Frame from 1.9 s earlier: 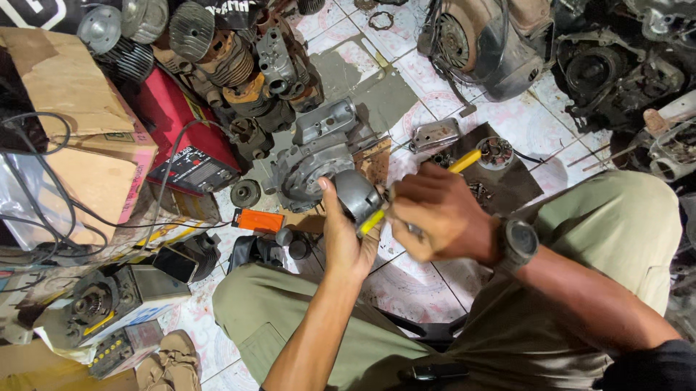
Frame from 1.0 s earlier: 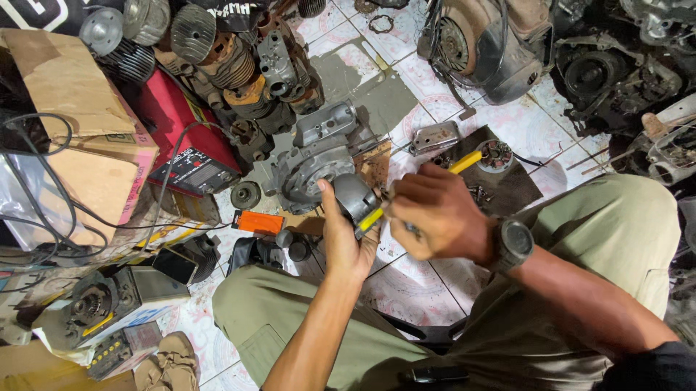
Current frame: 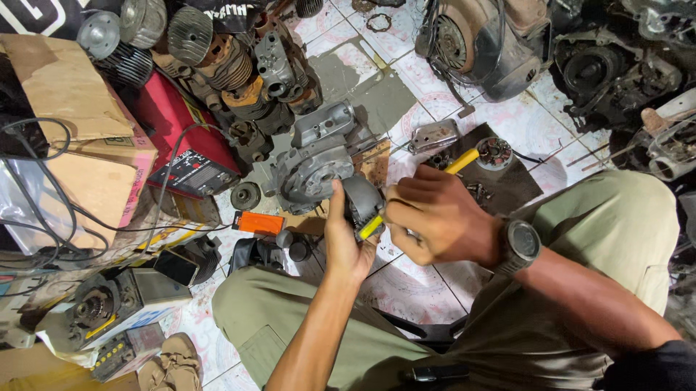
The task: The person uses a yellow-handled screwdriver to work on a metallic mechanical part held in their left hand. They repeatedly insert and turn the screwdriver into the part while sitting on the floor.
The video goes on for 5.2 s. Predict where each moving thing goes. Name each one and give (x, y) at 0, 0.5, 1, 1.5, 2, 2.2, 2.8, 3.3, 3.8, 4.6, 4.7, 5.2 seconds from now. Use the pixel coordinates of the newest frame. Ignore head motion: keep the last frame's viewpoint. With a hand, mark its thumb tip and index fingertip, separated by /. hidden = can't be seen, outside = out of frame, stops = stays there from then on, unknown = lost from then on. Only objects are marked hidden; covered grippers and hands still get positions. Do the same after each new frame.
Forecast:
gray domed metal engine cover: (362, 202) (368, 211) (371, 209) (372, 215) (373, 210) (372, 214) (374, 211) (374, 215) (374, 211) (373, 214) (374, 214) (377, 209)
yellow-handled tool: (373, 226) (390, 207) (382, 228) (394, 206) (384, 228) (395, 204) (387, 222) (396, 207) (383, 231) (391, 205) (397, 196) (386, 220)
left hand: (335, 181)/(359, 188) (351, 184)/(368, 198) (357, 184)/(371, 199) (357, 186)/(371, 204) (361, 186)/(378, 202) (358, 187)/(373, 203) (362, 186)/(377, 204) (361, 185)/(377, 206) (363, 184)/(382, 206) (359, 183)/(380, 199) (359, 184)/(380, 202) (363, 180)/(387, 194)
right hand: (387, 218)/(402, 226) (404, 200)/(408, 203) (396, 220)/(401, 224) (408, 202)/(412, 200) (400, 222)/(401, 226) (411, 200)/(416, 200) (407, 219)/(407, 222) (411, 202)/(413, 203) (398, 225)/(402, 229) (410, 204)/(409, 204) (410, 193)/(418, 193) (403, 219)/(401, 218)

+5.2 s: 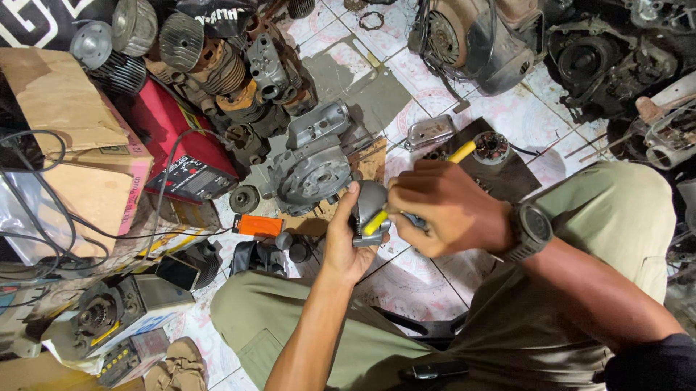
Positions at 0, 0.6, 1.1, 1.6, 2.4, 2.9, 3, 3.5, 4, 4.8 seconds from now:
yellow-handled tool: (377, 220) (370, 215) (380, 196) (368, 223) (387, 196) (372, 229) (380, 208) (377, 221) (382, 212) (384, 211)
left hand: (354, 180)/(379, 194) (341, 181)/(366, 187) (339, 180)/(358, 190) (343, 183)/(360, 193) (340, 181)/(360, 194) (344, 181)/(367, 196) (345, 179)/(363, 195) (346, 182)/(366, 197) (343, 179)/(367, 196) (336, 185)/(366, 195)
right hand: (394, 219)/(392, 218) (391, 219)/(397, 220) (398, 201)/(409, 204) (388, 224)/(399, 229) (401, 192)/(412, 197) (392, 221)/(400, 229) (402, 205)/(406, 209) (394, 220)/(399, 223) (403, 207)/(405, 210) (406, 211)/(414, 211)

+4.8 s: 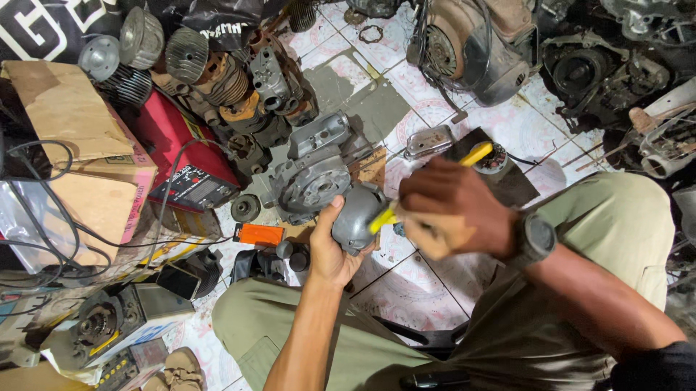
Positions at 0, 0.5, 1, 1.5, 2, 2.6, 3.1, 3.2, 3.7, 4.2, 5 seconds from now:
gray domed metal engine cover: (357, 217) (358, 220) (355, 217) (356, 218) (355, 215) (357, 207) (354, 208) (353, 207) (354, 210) (350, 208) (345, 208)
yellow-handled tool: (383, 219) (372, 242) (386, 209) (378, 225) (379, 220) (380, 196) (375, 207) (373, 207) (378, 212) (374, 207) (368, 209)
left hand: (336, 194)/(366, 204) (337, 190)/(365, 204) (332, 192)/(363, 208) (333, 193)/(370, 207) (328, 193)/(368, 203) (332, 185)/(366, 196) (328, 185)/(352, 188) (326, 185)/(351, 189) (330, 188)/(349, 194) (324, 185)/(344, 191) (318, 186)/(339, 189)
right hand: (404, 219)/(412, 219) (393, 237)/(396, 243) (402, 205)/(405, 208) (397, 224)/(402, 227) (397, 218)/(398, 218) (396, 188)/(402, 194) (389, 202)/(404, 209) (391, 204)/(406, 213) (395, 209)/(408, 213) (393, 206)/(406, 214) (386, 213)/(400, 216)

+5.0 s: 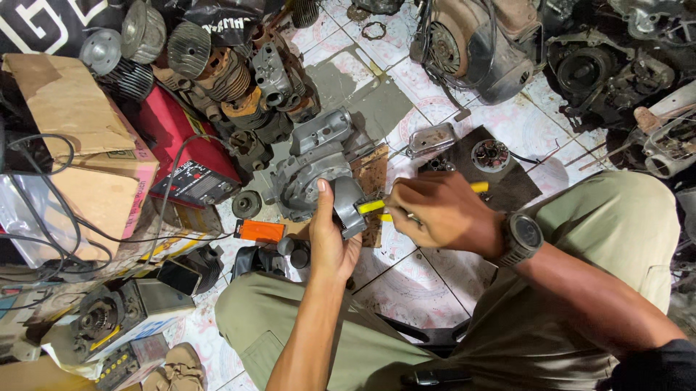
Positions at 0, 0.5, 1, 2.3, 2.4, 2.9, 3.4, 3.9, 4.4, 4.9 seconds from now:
gray domed metal engine cover: (348, 205) (351, 206) (350, 203) (351, 203) (354, 201) (351, 203) (344, 198) (343, 193) stops
yellow-handled tool: (372, 206) (378, 205) (374, 216) (374, 214) (370, 221) (377, 213) (383, 193) (366, 211) (362, 210) (368, 203)
left hand: (321, 182)/(342, 185) (327, 185)/(343, 192) (323, 181)/(332, 194) (319, 187)/(331, 194) (323, 187)/(334, 194) (320, 188)/(330, 192) (309, 187)/(328, 186) (318, 185)/(332, 190) (314, 188)/(326, 194) (314, 186)/(329, 187)
right hand: (390, 210)/(404, 213) (398, 211)/(409, 211) (388, 213)/(394, 212) (392, 212)/(399, 215) (387, 217)/(397, 220) (390, 211)/(394, 212) (402, 195)/(403, 191) (384, 223)/(387, 218) (376, 226)/(384, 226) (384, 219)/(393, 221)

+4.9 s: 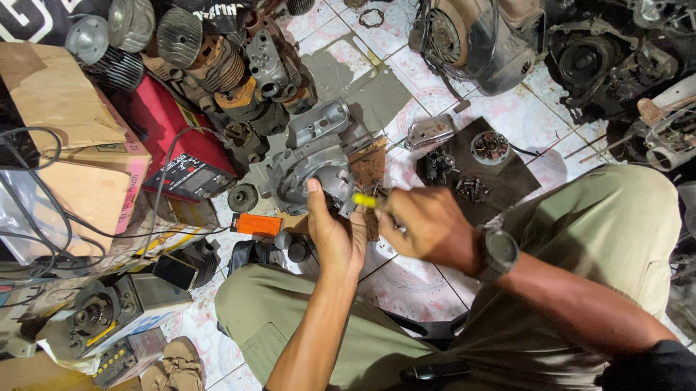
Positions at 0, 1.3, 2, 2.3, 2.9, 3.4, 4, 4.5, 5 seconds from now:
yellow-handled tool: (365, 200) (367, 211) (371, 204) (369, 208) (368, 211) (370, 205) (368, 203) (368, 201) (361, 213)
left hand: (310, 182)/(326, 183) (330, 184)/(330, 186) (328, 192)/(328, 192) (329, 190)/(327, 189) (327, 188)/(325, 187) (327, 195)/(326, 194) (324, 191)/(318, 189) stops

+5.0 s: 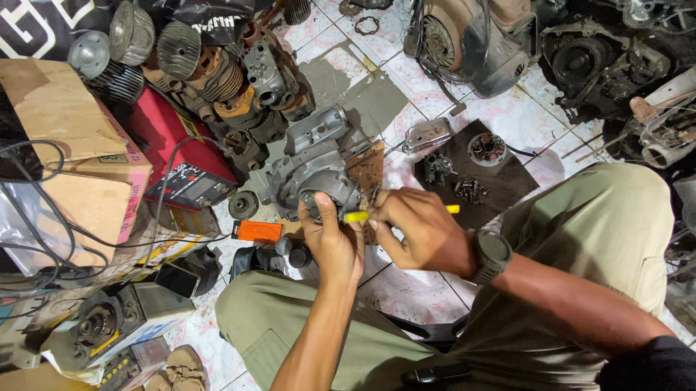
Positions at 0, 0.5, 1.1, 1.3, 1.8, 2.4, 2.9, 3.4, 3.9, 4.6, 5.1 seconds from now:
yellow-handled tool: (357, 216) (364, 200) (365, 201) (357, 216) (367, 196) (368, 196) (356, 219) (364, 202) (357, 212) (359, 223) (365, 213)
left hand: (317, 197)/(312, 192) (314, 196)/(309, 191) (313, 197)/(313, 192) (316, 197)/(315, 192) (313, 200)/(310, 195) (313, 200)/(310, 195) (314, 197)/(310, 190) (315, 201)/(308, 196) (318, 199)/(307, 191) (322, 199)/(307, 188) (315, 204)/(294, 192)
right hand: (375, 222)/(379, 223) (380, 208)/(388, 208) (380, 212)/(388, 212) (373, 225)/(381, 227) (382, 206)/(392, 208) (385, 203)/(394, 207) (374, 227)/(381, 229) (380, 211)/(386, 212) (374, 218)/(381, 219) (374, 226)/(380, 226) (380, 216)/(386, 218)

